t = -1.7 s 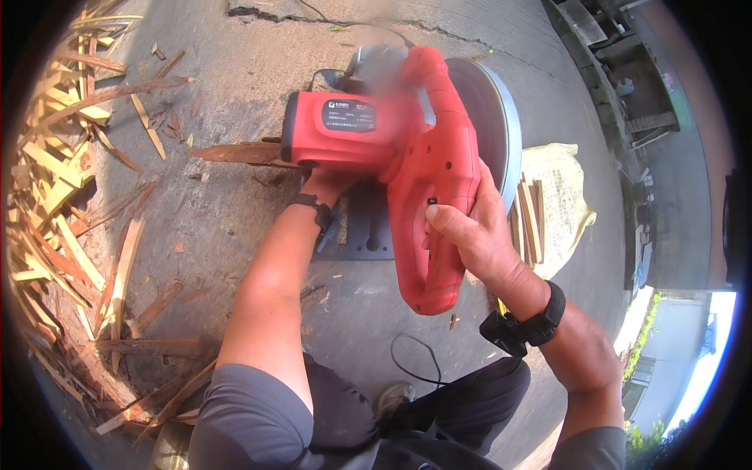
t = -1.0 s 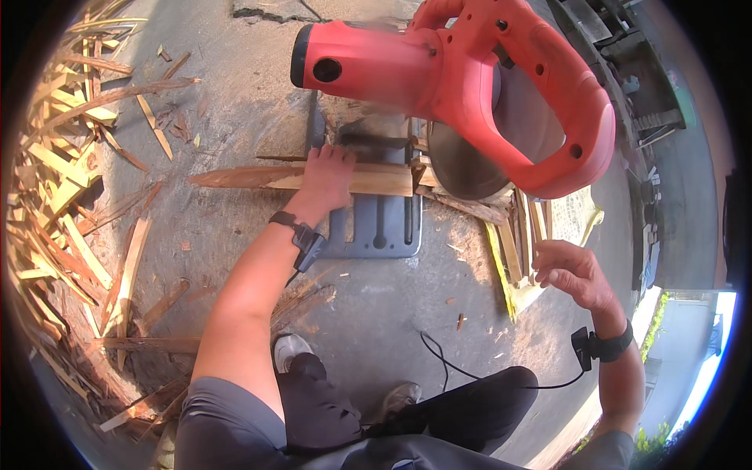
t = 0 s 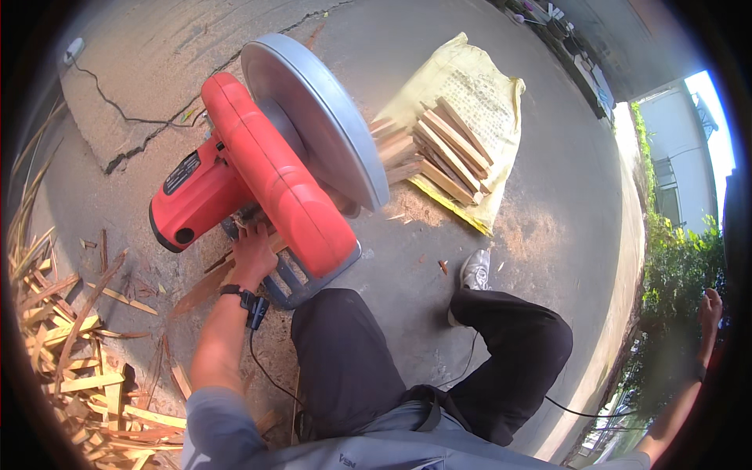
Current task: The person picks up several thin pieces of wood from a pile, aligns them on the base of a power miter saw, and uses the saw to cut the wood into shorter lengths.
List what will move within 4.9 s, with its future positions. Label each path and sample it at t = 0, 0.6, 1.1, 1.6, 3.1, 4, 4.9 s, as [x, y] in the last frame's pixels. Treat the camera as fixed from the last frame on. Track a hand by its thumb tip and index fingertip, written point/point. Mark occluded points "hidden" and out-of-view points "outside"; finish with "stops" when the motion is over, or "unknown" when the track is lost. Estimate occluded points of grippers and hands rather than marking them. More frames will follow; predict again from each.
bunch of pointed wood pieces: [223, 274] [321, 304] [461, 143] [473, 128] hidden hidden hidden
bunch of short cut wood pieces: [394, 153] [394, 153] [394, 153] [394, 153] [341, 176] [357, 168] [448, 139]
left hand: [264, 248]/[259, 221] [328, 307]/[328, 288] [478, 163]/[464, 145] [484, 125]/[482, 125] [360, 185]/[358, 187] [356, 165]/[349, 164] [457, 155]/[449, 136]
right hand: [704, 294]/[705, 285] [509, 194]/[499, 186] [483, 204]/[458, 158] [492, 168]/[487, 135] [369, 133]/[361, 115] [372, 152]/[350, 155] [471, 132]/[464, 115]

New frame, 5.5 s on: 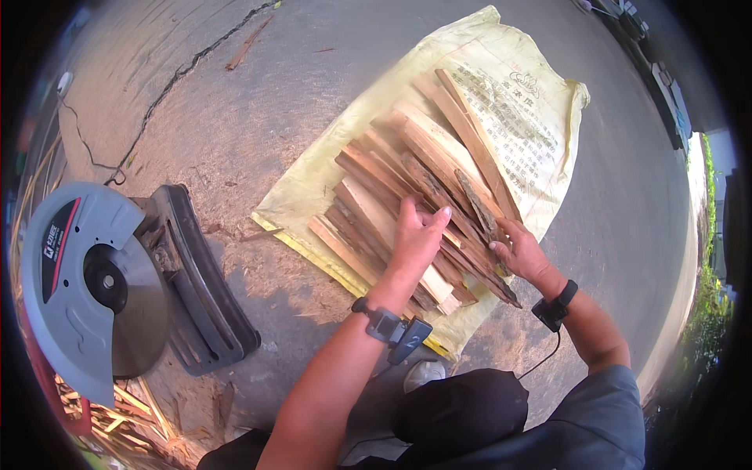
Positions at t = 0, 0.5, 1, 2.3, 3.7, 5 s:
bunch of short cut wood pieces: [447, 188] [447, 188] [440, 187] [407, 184] stops
bunch of long bark-edged wood strips: hidden hidden hidden hidden [219, 430] [223, 457]
left hand: [449, 207]/[430, 211] [428, 192]/[417, 189] [398, 225]/[379, 200] [278, 393]/[273, 382] [206, 449]/[199, 440] [242, 434]/[230, 430]
right hand: [491, 241]/[497, 216] [496, 246]/[487, 209] [486, 177]/[498, 142] [406, 266]/[398, 252] [399, 303]/[384, 284] [252, 418]/[245, 408]

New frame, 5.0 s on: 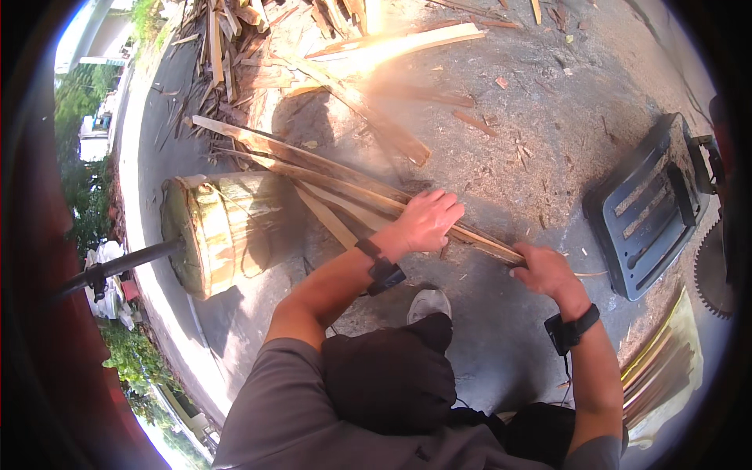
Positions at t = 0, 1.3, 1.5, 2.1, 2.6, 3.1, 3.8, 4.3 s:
bunch of long bark-edged wood strips: [358, 186] [342, 173] [342, 168] [333, 173] [326, 176] [319, 167] [319, 173] [319, 181]
short pale wood slats: [347, 214] [381, 220] [395, 216] [399, 214] [386, 173] [382, 160] [377, 173] [365, 183]
left hand: [443, 232]/[452, 216] [360, 191]/[348, 195] [380, 197]/[370, 192] [452, 254]/[456, 248] [454, 237]/[459, 228] [443, 205]/[451, 193] [398, 206]/[419, 188] [334, 179]/[354, 168]
right hand: [514, 273]/[517, 254] [512, 243]/[515, 226] [507, 238]/[510, 222] [462, 236]/[475, 213] [473, 258]/[472, 210] [470, 235]/[474, 186] [459, 249]/[468, 212] [464, 263]/[469, 224]

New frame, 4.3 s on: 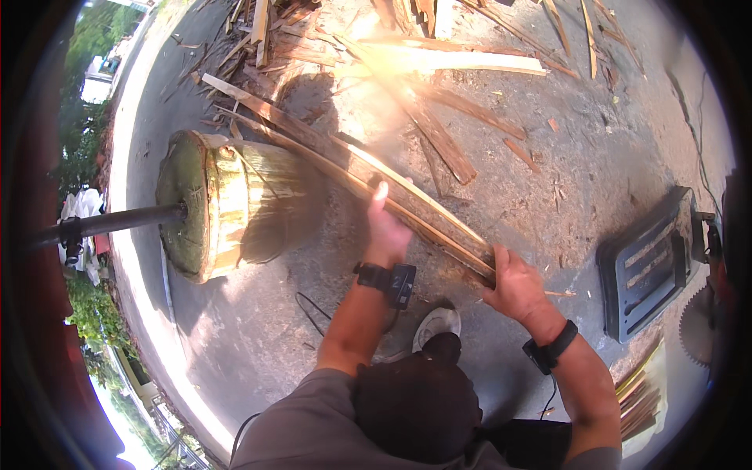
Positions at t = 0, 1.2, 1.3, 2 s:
bunch of long bark-edged wood strips: [353, 176] [532, 118] [548, 123] [614, 193]
short pale wood slats: [411, 192] [597, 218] [606, 226] [635, 295]
left hand: [376, 180]/[395, 171] [538, 100]/[554, 103] [541, 86]/[559, 93] [630, 185]/[626, 187]
right hand: [485, 288]/[496, 252] [581, 341]/[606, 308] [583, 346]/[610, 314] [609, 384]/[630, 363]

